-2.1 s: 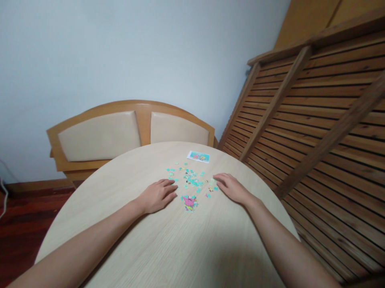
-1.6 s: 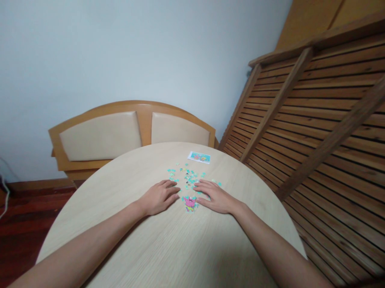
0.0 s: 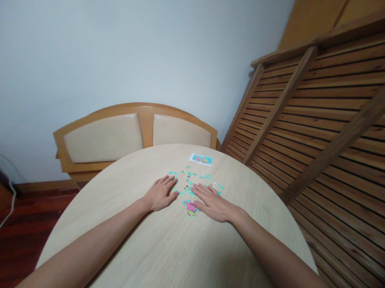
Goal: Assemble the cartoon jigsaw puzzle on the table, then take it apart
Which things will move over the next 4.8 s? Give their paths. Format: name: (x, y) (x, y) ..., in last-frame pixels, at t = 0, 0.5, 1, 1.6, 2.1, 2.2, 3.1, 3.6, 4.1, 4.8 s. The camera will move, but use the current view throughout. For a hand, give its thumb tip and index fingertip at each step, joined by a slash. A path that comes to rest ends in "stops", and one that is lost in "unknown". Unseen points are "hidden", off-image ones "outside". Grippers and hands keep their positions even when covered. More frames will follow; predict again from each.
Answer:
partly assembled cartoon puzzle: (191, 207) (191, 207) (191, 207) (191, 207) (191, 207) (191, 207) (191, 207) (200, 224) stops
small turquoise puzzle piece: hidden hidden (174, 183) (174, 184) (171, 187) (171, 187) (188, 203) (195, 205) (199, 213) hidden
left hand: (178, 192)/(178, 181) (173, 185)/(174, 184) (173, 183)/(176, 184) (173, 183)/(175, 186) (166, 189)/(171, 189) (165, 192)/(170, 191) (190, 200)/(186, 197) (200, 258)/(204, 245) (196, 268)/(205, 246) (195, 265)/(206, 245)

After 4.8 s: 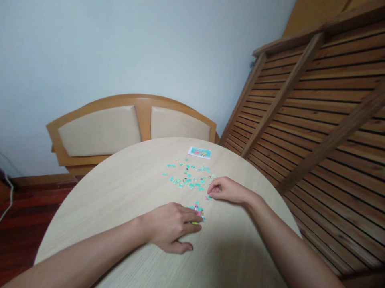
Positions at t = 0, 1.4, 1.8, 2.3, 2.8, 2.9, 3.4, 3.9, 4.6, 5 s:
small turquoise puzzle piece: (208, 197) (198, 196) (196, 195) (193, 196) (193, 199) (193, 198) (192, 198) (193, 199) (193, 198) hidden
left hand: (193, 251)/(204, 233) (192, 254)/(206, 226) stops
right hand: (209, 196)/(207, 196) (198, 196)/(196, 195) (195, 193)/(193, 195) (193, 194)/(190, 195) (191, 196)/(190, 199) (191, 196)/(190, 199) (190, 197)/(189, 200) (191, 197)/(189, 199) (192, 199)/(190, 197) (198, 198)/(196, 201)

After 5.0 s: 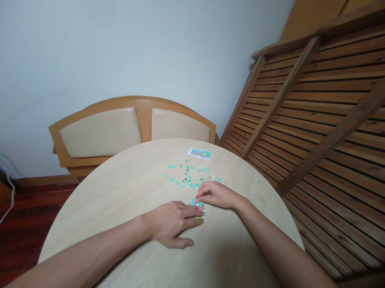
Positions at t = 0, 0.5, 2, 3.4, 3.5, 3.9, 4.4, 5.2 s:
left hand: (194, 249)/(206, 224) (196, 242)/(205, 222) (190, 229)/(201, 213) stops
right hand: (198, 198)/(197, 201) (197, 192)/(189, 185) (203, 193)/(200, 190) (198, 194)/(199, 196) stops

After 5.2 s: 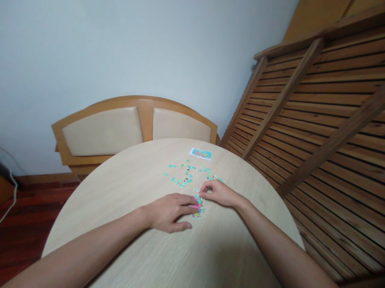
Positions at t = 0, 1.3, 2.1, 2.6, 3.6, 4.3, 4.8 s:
left hand: (192, 230)/(203, 214) (190, 224)/(198, 211) (190, 228)/(200, 212) (191, 229)/(201, 212) (192, 221)/(197, 212) stops
right hand: (200, 196)/(200, 196) (206, 194)/(199, 193) (199, 190)/(197, 191) (198, 191)/(197, 192) (217, 183)/(215, 184) (215, 187)/(214, 186) (207, 175)/(205, 173)

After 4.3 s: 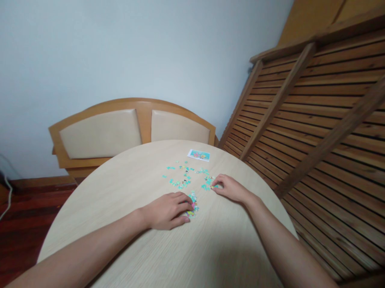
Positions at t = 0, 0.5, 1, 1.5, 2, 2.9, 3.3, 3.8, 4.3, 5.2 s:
small light-blue puzzle piece: hidden (200, 172) (197, 173) (199, 194) (196, 196) (197, 201) (200, 208) (197, 207) (198, 213) (198, 212)
right hand: (213, 188)/(212, 188) (205, 176)/(203, 175) (199, 172)/(198, 173) (201, 194)/(199, 197) (198, 200)/(193, 196) (200, 204)/(196, 201) (201, 209)/(202, 209) (201, 214)/(197, 208) (200, 218)/(200, 214) (198, 218)/(197, 215)

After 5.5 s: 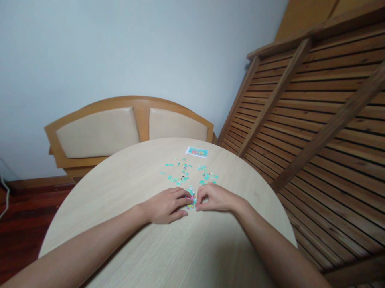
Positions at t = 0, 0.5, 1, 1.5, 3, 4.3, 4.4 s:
right hand: (196, 211)/(196, 209) (196, 186)/(194, 177) (193, 183)/(197, 168) (198, 190)/(194, 185) (197, 196)/(197, 191) (202, 186)/(200, 183) (205, 184)/(202, 179)

